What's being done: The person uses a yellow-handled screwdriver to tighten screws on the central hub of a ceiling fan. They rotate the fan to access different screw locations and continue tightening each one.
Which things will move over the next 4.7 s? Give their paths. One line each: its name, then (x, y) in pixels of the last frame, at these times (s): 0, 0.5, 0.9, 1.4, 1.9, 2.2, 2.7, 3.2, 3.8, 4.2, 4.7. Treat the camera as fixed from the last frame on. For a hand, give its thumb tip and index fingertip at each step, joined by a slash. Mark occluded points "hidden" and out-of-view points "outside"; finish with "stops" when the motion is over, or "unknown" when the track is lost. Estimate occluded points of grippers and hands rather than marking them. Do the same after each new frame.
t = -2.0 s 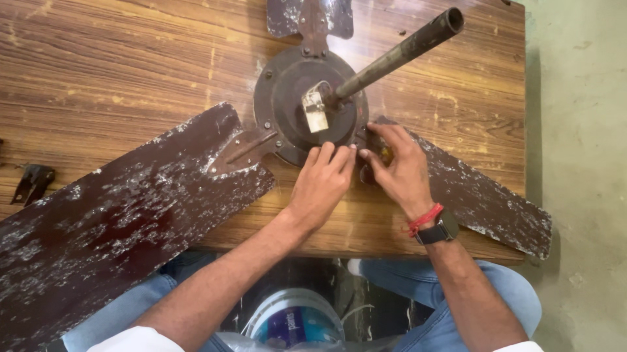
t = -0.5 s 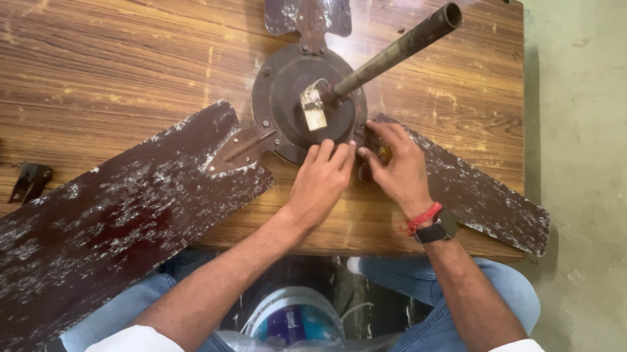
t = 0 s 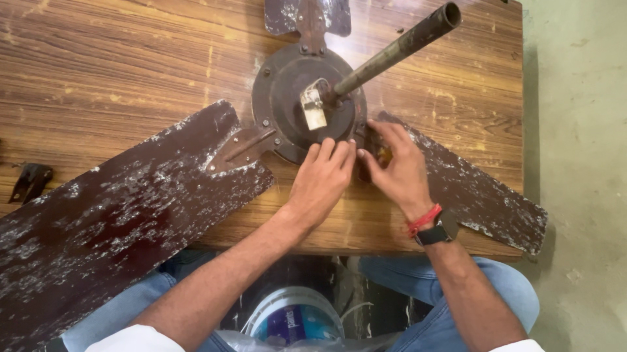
yellow-handled screwdriver: (383, 154) (376, 173) (381, 168) (387, 163) (393, 158) (397, 146) (393, 145) stops
left hand: (336, 170)/(348, 138) (343, 173)/(347, 140) (339, 169)/(343, 153) (339, 167)/(343, 147) (350, 170)/(347, 143) (350, 163)/(351, 145) (347, 152)/(349, 148) (346, 155)/(346, 149) (356, 154)/(360, 139) (354, 153)/(358, 141) (357, 146)/(361, 137)
right hand: (360, 150)/(366, 119) (360, 172)/(360, 161) (333, 197)/(340, 187) (313, 210)/(327, 192) (374, 156)/(377, 149) (378, 139)/(381, 130) stops

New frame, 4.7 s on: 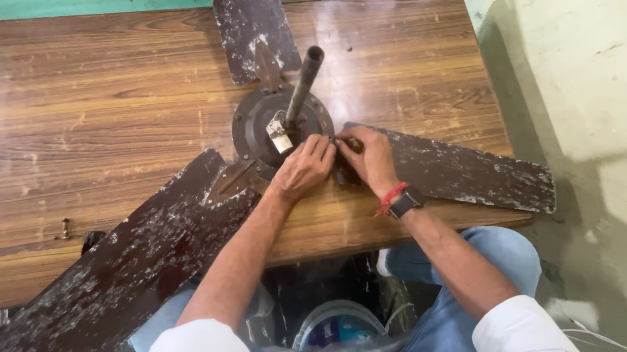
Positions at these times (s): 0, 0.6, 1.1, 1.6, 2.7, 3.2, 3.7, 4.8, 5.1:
left hand: (324, 154)/(325, 146) (332, 158)/(323, 135) (331, 158)/(323, 134) (326, 159)/(322, 133) stops
right hand: (339, 142)/(339, 135) (340, 143)/(339, 135) (335, 150)/(338, 136) (332, 155)/(336, 136) stops

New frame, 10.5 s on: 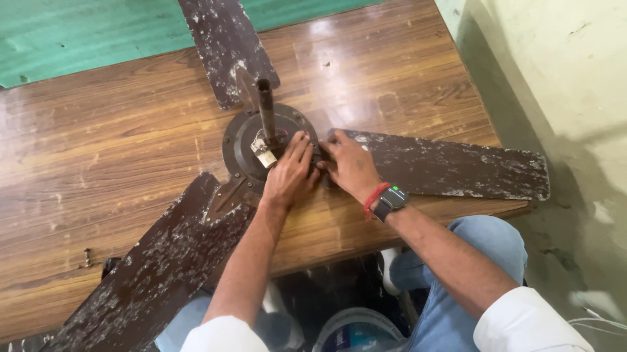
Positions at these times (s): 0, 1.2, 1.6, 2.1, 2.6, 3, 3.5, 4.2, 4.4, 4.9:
yellow-handled screwdriver: hidden (335, 158) (336, 158) (340, 158) (341, 158) (341, 157) (347, 150) (340, 147) (338, 150) (338, 153)
right hand: (320, 163)/(319, 143) (319, 163)/(321, 143) (323, 167)/(323, 145) (323, 168)/(323, 144) (324, 166)/(324, 143) (323, 166)/(325, 143) (340, 151)/(325, 141) (329, 148)/(322, 144) stops

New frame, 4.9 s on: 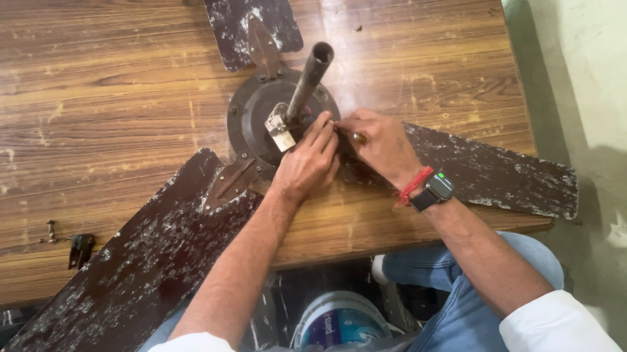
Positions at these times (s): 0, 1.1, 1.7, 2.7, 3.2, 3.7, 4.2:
yellow-handled screwdriver: (359, 138) (360, 135) (385, 119) (360, 110) (358, 113) stops
right hand: (346, 131)/(338, 126) (345, 135)/(342, 126) (381, 116)/(363, 93) (361, 106)/(361, 87) (357, 113)/(357, 90) stops

